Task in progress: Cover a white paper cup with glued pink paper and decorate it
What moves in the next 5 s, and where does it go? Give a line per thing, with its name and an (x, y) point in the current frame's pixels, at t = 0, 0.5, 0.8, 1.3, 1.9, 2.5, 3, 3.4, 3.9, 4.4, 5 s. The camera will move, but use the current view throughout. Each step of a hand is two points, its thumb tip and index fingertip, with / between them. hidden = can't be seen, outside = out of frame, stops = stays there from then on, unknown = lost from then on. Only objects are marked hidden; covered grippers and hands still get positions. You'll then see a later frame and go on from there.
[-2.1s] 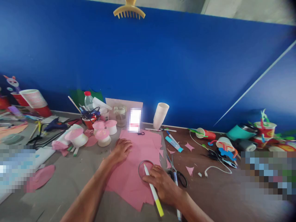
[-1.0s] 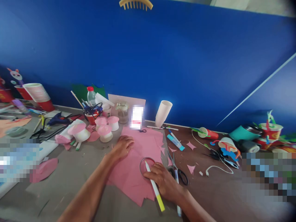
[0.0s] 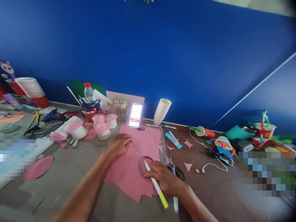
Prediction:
left hand: (129, 143)/(132, 142) (129, 143)/(132, 142) (132, 142)/(134, 142) (141, 167)/(148, 155) (138, 159)/(145, 150) (136, 159)/(143, 151) (142, 173)/(150, 160) (143, 182)/(151, 159) (145, 183)/(151, 160) stops

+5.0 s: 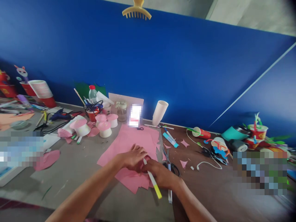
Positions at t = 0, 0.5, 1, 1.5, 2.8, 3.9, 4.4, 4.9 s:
white and yellow marker: (152, 178) (169, 161) (168, 158) (167, 157) (166, 174) (155, 211) (141, 196) (143, 202)
yellow marker cap: (158, 191) (182, 161) (176, 160) (174, 159) (172, 179) outside (144, 213) (148, 220)
right hand: (145, 179)/(141, 175) (163, 156)/(155, 160) (161, 155)/(157, 156) (162, 156)/(159, 156) (162, 172)/(158, 173) (151, 205)/(146, 203) (140, 188)/(138, 192) (141, 191)/(138, 194)

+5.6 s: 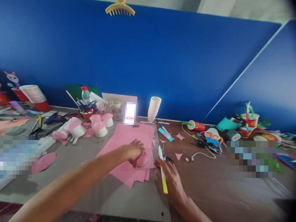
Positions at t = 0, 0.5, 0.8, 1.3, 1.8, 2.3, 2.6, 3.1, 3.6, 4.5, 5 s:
white and yellow marker: (162, 170) (155, 168) (155, 168) (155, 168) (155, 168) (155, 168) (154, 168) (155, 168) (164, 193) (135, 190) (135, 188)
yellow marker cap: (165, 186) (154, 182) (155, 182) (155, 182) (155, 183) (155, 182) (155, 182) (155, 182) (176, 213) (137, 203) (137, 200)
right hand: (159, 171)/(154, 161) (157, 177)/(150, 161) (157, 177)/(150, 162) (158, 178)/(150, 162) (158, 179)/(149, 162) (158, 179)/(149, 162) (158, 179)/(149, 162) (157, 177)/(148, 161) (157, 195)/(149, 180) (130, 183)/(130, 184) (130, 181)/(129, 182)

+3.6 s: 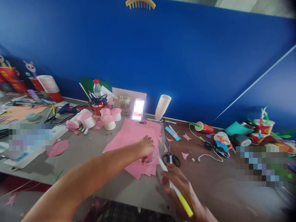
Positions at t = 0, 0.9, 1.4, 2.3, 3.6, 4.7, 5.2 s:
white and yellow marker: (174, 187) (142, 182) (142, 180) (156, 188) (160, 167) (171, 175) (150, 183)
yellow marker cap: (186, 206) (144, 193) (144, 190) (161, 203) (159, 182) (178, 193) (157, 197)
right hand: (167, 188)/(159, 173) (137, 174)/(137, 175) (138, 173)/(136, 173) (151, 183)/(147, 180) (159, 172)/(151, 158) (161, 177)/(157, 161) (145, 178)/(142, 175)

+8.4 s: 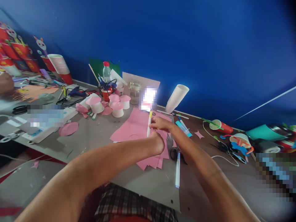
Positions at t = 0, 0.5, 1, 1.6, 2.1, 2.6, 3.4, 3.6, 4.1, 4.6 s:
white and yellow marker: (149, 124) (169, 131) (192, 132) (187, 138) (187, 137) (182, 140) (170, 137) (172, 138) (186, 142) (177, 142)
thin metal ring: hidden hidden (155, 146) (151, 142) (142, 120) (145, 120) stops
yellow marker cap: (151, 115) (174, 124) (209, 131) (200, 139) (198, 138) (189, 151) (165, 145) (160, 144) (159, 139) (158, 139)
right hand: (148, 128)/(149, 127) (165, 134)/(169, 134) (191, 132)/(190, 130) (185, 137)/(182, 135) (184, 137)/(182, 136) (178, 142)/(175, 137) (162, 153)/(163, 133) (165, 150)/(162, 133) (204, 139)/(188, 136) (192, 139)/(179, 142)

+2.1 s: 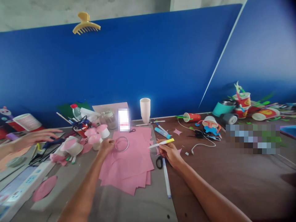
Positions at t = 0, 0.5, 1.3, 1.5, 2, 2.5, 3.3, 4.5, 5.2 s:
white and yellow marker: (161, 144) (157, 149) (150, 149) (151, 149) (159, 149) (153, 152) (150, 153) (155, 143) (155, 143)
yellow marker cap: (170, 141) (165, 157) (147, 160) (142, 160) (141, 156) (140, 156) (140, 157) hidden hidden
left hand: (114, 141)/(114, 145) (124, 143)/(125, 147) unknown
right hand: (158, 145)/(158, 144) (154, 152)/(151, 148) (149, 168)/(142, 148) (150, 164)/(141, 149) (169, 141)/(160, 143) (159, 146)/(155, 152) (152, 149)/(148, 154) (154, 153)/(151, 143) (144, 181)/(142, 162)

